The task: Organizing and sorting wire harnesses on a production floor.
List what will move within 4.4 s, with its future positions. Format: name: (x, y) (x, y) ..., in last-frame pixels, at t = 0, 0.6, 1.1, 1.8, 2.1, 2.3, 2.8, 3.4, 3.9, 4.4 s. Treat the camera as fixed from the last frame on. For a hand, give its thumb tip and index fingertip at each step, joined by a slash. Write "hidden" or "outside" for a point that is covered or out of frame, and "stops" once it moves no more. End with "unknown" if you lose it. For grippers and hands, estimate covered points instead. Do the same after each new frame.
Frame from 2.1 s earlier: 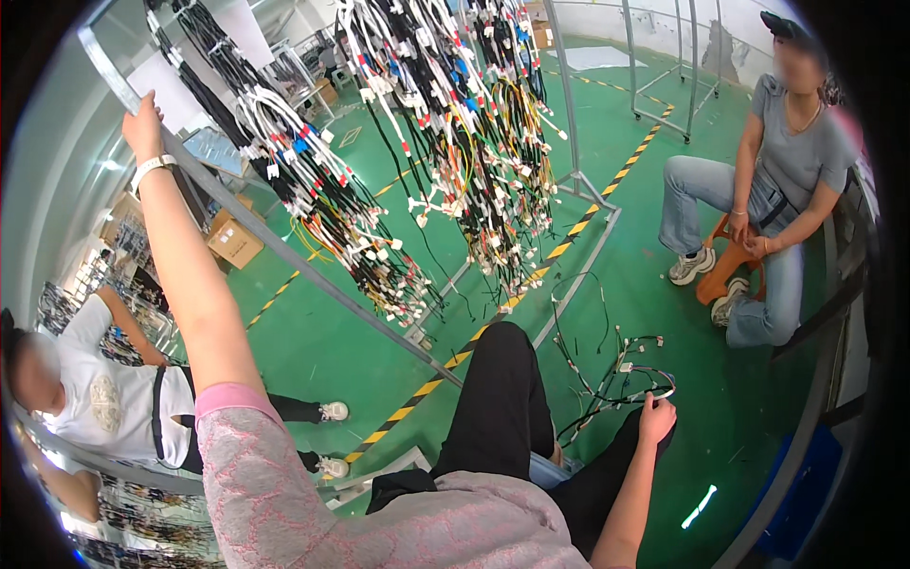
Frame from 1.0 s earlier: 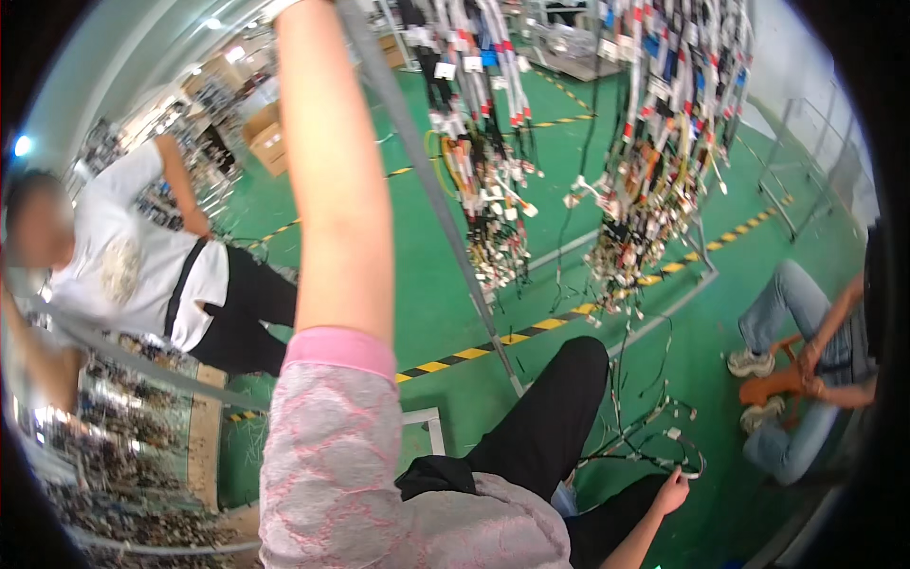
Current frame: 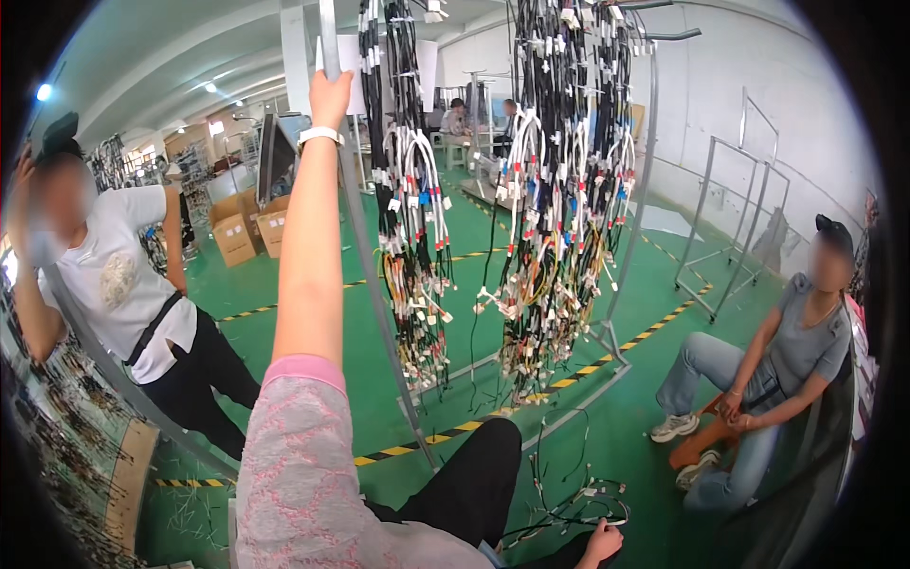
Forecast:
black branched wire harness with white connectors: (562, 519) (563, 512) (561, 511) (560, 512) (561, 514) (562, 513) (568, 514) (578, 503) stops
left hand: (350, 73)/(335, 75) (339, 75)/(325, 76) (341, 74)/(331, 77) (348, 64)/(321, 61) (554, 96)/(554, 78) (592, 111)/(591, 83) (566, 87)/(572, 108) (562, 98)/(560, 100) (536, 127)/(532, 137) (503, 500)/(505, 486)

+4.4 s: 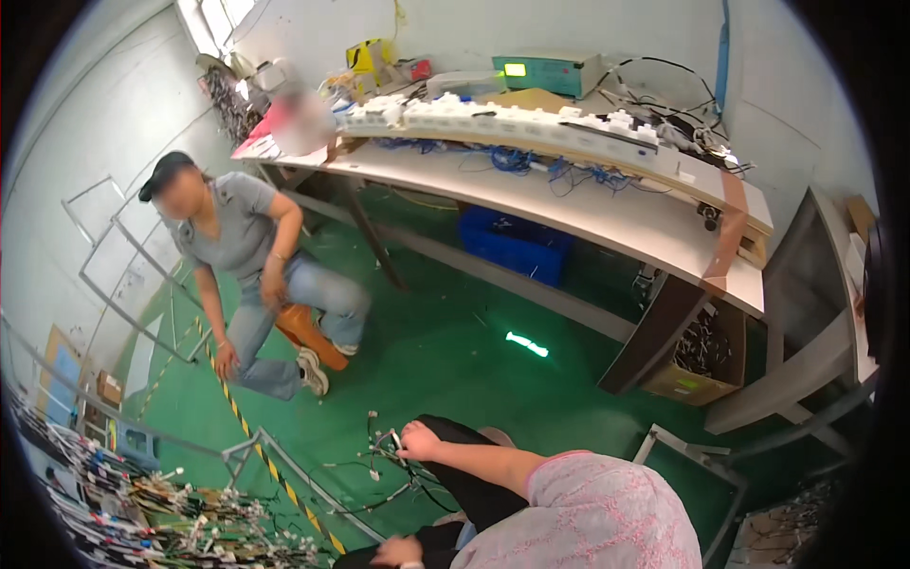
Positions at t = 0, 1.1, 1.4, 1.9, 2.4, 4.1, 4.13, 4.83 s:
left hand: (416, 532)/(403, 533) (461, 513)/(464, 513) stops

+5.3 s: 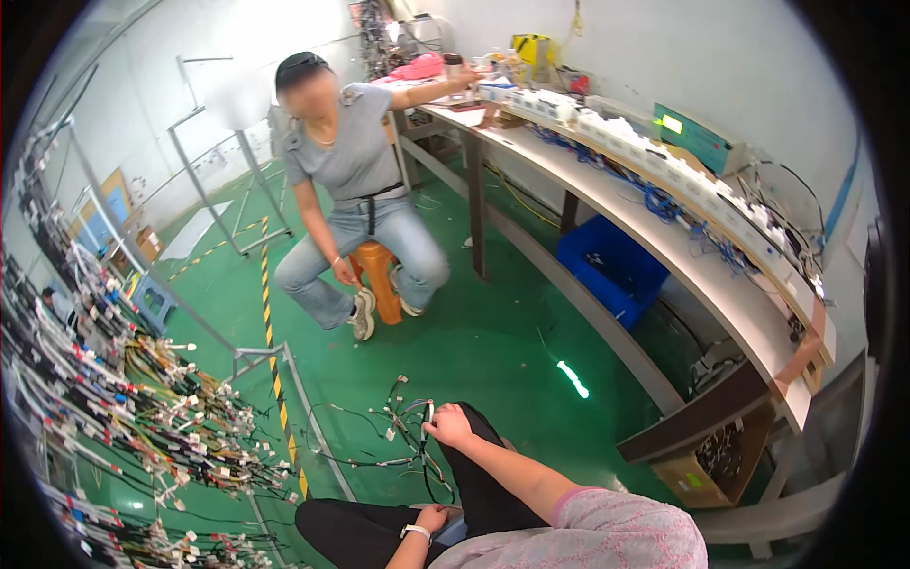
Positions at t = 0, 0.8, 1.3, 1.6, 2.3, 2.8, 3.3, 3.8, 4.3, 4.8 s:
left hand: (446, 509)/(446, 510) (456, 502)/(453, 504) (459, 502)/(456, 504) (459, 502)/(456, 504) (463, 500)/(447, 495) (461, 501)/(453, 501) (446, 496)/(443, 496) (448, 495)/(443, 498) (450, 499)/(445, 497) (454, 501)/(449, 499)

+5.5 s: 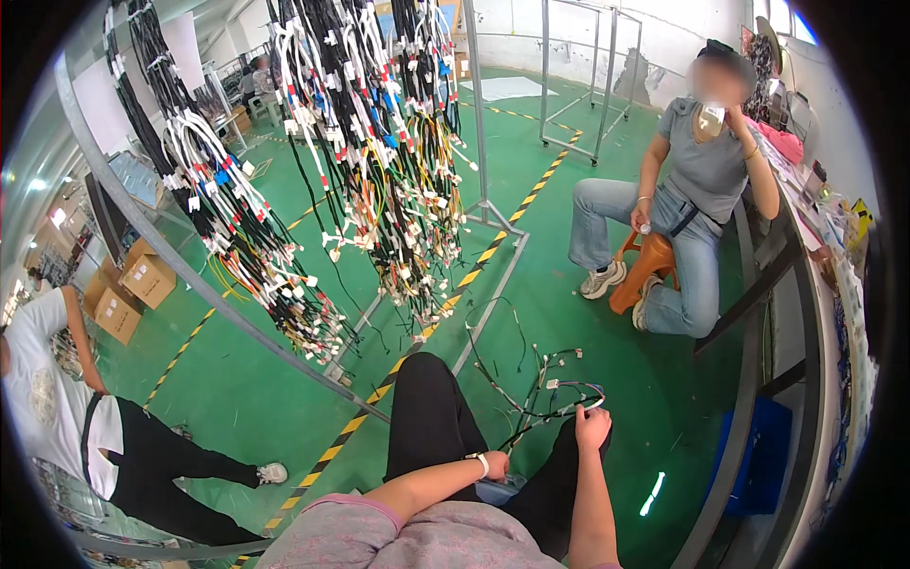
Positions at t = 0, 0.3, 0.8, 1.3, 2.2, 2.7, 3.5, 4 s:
left hand: (505, 482)/(501, 474) (505, 481)/(502, 475) (499, 482)/(503, 476) (500, 481)/(505, 475) (500, 481)/(503, 475) (501, 479)/(504, 475) (503, 477)/(501, 474) (449, 95)/(418, 69)

